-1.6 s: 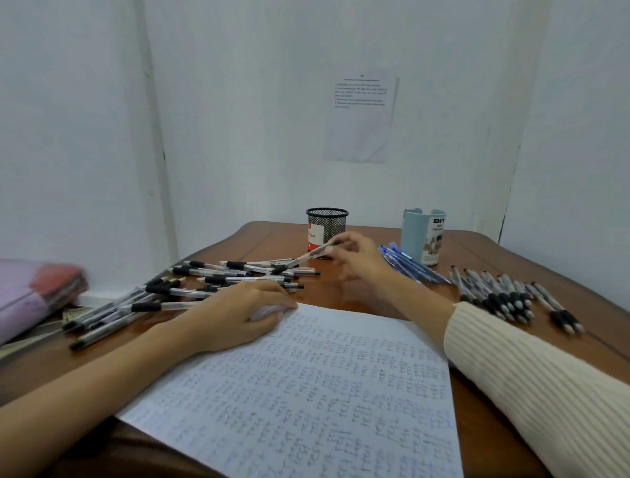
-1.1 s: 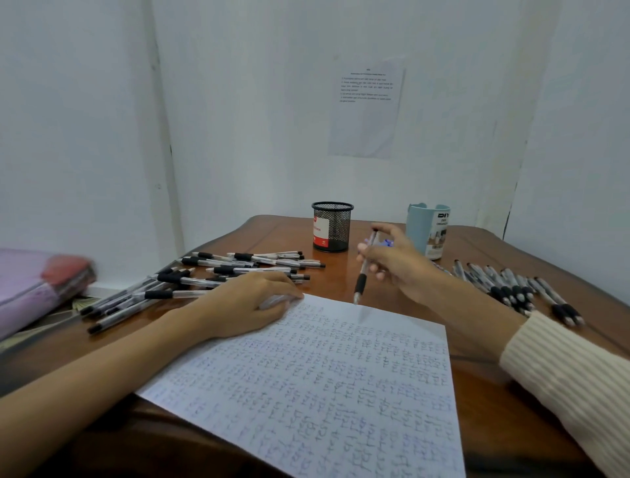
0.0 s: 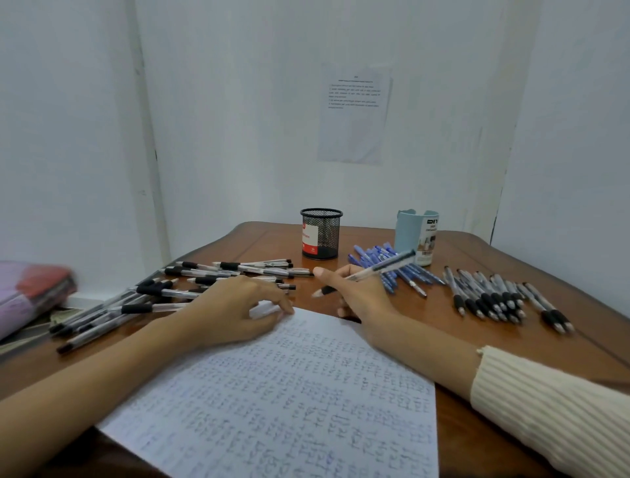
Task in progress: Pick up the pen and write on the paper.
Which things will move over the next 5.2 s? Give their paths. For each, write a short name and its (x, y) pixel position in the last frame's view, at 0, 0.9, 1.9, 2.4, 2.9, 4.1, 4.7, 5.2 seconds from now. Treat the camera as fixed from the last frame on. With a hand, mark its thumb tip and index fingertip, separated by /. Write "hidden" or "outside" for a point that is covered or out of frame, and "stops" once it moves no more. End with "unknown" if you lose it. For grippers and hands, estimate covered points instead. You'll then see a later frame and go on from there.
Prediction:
clear pen with black grip: (364, 273) (345, 273) (346, 274) (347, 272) (362, 261) (333, 301) hidden hidden
right hand: (314, 267)/(328, 281) (312, 294)/(326, 298) (311, 293)/(324, 299) (314, 290)/(326, 298) (311, 269)/(328, 266) (308, 275)/(298, 259) (466, 265)/(470, 263) (404, 252)/(396, 253)

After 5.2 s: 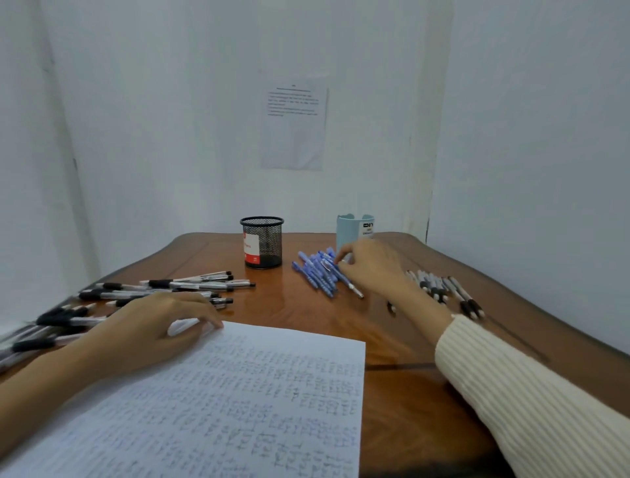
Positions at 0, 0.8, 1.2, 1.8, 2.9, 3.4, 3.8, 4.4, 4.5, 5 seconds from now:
clear pen with black grip: hidden (221, 279) (299, 265) (302, 293) (295, 283) (284, 284) (287, 282) stops
handwritten sheet of paper: (212, 406) (212, 406) (210, 421) (210, 412) stops
left hand: (213, 321)/(227, 326) (192, 312)/(205, 280) (233, 345)/(246, 324) (226, 337)/(247, 312) stops
right hand: (340, 257)/(334, 258) (239, 269)/(239, 269) (327, 243)/(313, 255) (291, 264)/(290, 257) (245, 282)/(251, 299) (239, 305)/(261, 314) (251, 304)/(266, 311) stops

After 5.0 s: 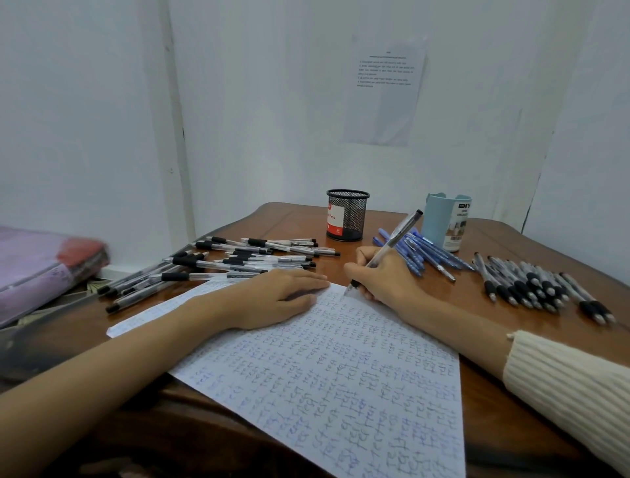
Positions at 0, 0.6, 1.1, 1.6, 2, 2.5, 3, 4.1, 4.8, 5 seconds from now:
clear pen with black grip: (383, 251) (373, 271) (372, 268) hidden hidden hidden hidden hidden hidden hidden
clear pen with black grip: (313, 251) (313, 251) (313, 251) (313, 251) (313, 251) (311, 250) (375, 235) (409, 246) (377, 248) (375, 249)
right hand: (342, 267)/(358, 277) (351, 250)/(342, 256) (346, 256)/(349, 258) (494, 250)/(503, 247) (418, 233)/(415, 228) (328, 254)/(330, 249) (398, 204)/(396, 207) (398, 239)/(399, 230) (330, 259)/(357, 277) (335, 268)/(355, 280)

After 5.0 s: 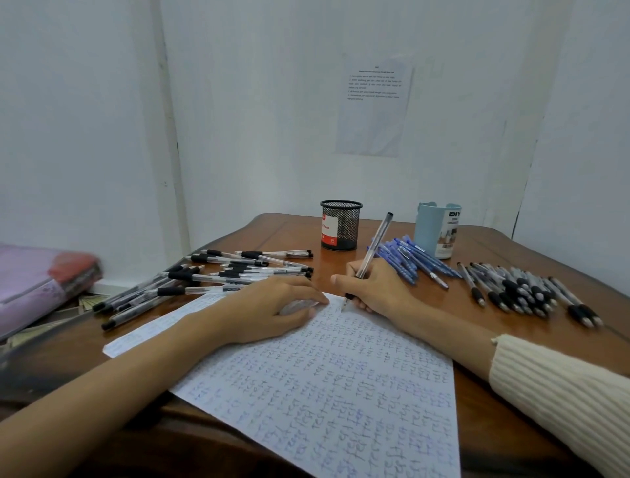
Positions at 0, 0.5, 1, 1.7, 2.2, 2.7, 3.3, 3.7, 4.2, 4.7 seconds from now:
clear pen with black grip: (368, 259) (372, 259) (371, 255) (378, 252) (506, 245) (506, 245) hidden hidden hidden hidden
clear pen with black grip: hidden hidden hidden hidden hidden hidden (293, 252) (293, 252) (287, 253) (321, 224)
left hand: (318, 307)/(335, 299) (317, 307)/(335, 299) (318, 307)/(335, 299) (318, 307)/(333, 300) (307, 313)/(324, 296) (302, 310)/(318, 292) (316, 308)/(332, 297) (316, 301)/(326, 296) (304, 297)/(319, 292) (302, 296)/(318, 291)
right hand: (330, 278)/(349, 290) (334, 273)/(352, 289) (334, 270)/(351, 288) (362, 239)/(360, 265) (488, 230)/(484, 237) (494, 241)/(477, 248) (505, 250)/(513, 261) (345, 241)/(341, 231) (308, 256)/(307, 251) (344, 207)/(341, 207)

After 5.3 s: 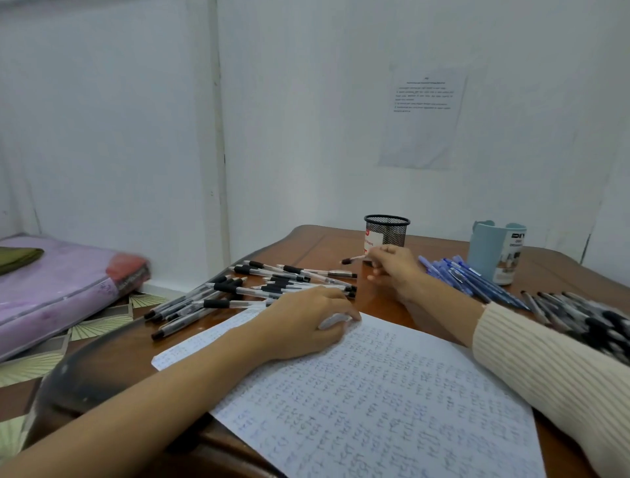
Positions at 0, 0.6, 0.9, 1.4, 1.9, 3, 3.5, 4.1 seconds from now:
clear pen with black grip: (369, 256) (460, 279) (471, 316) (457, 326) (457, 307) (431, 284) stops
handwritten sheet of paper: (364, 390) (367, 399) (362, 403) (361, 402) (351, 391) stops
left hand: (347, 319)/(364, 315) (366, 330)/(369, 318) (372, 333)/(379, 323) (393, 362)/(393, 320) (383, 352)/(383, 313) stops
right hand: (366, 256)/(366, 254) (450, 251)/(445, 269) (428, 287)/(441, 303) (415, 295)/(424, 271) (407, 296)/(421, 284) (377, 288)/(405, 307) (380, 294)/(404, 311) (382, 291)/(403, 309)

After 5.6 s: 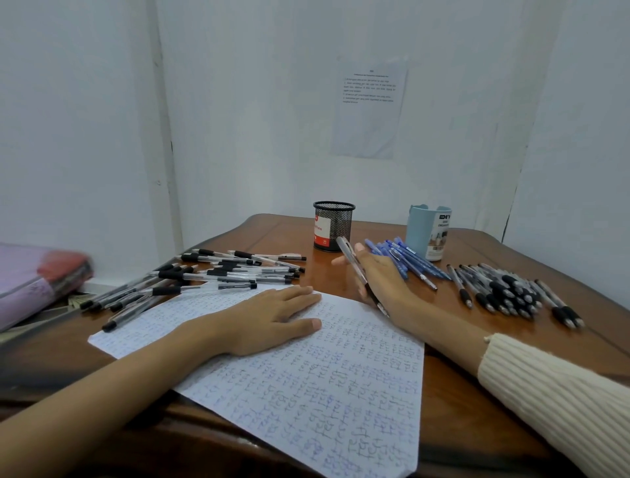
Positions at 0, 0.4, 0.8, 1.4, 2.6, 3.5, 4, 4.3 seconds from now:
clear pen with black grip: (361, 276) (359, 274) (482, 249) (519, 278) stops
clear pen with black grip: hidden hidden hidden hidden (361, 239) (403, 277) (388, 254) (383, 254)
left hand: (320, 320)/(326, 290) (321, 320)/(325, 290) (331, 318)/(333, 288) (309, 314)/(323, 288) (322, 317)/(339, 301) (318, 308)/(333, 292) (316, 308)/(318, 289) (317, 307)/(319, 288)
right hand: (355, 241)/(332, 262) (344, 248)/(332, 260) (479, 237)/(477, 239) (421, 245)/(413, 243) (400, 225)/(392, 224) (377, 243)/(375, 236) (398, 230)/(369, 251) (347, 260)/(358, 256)

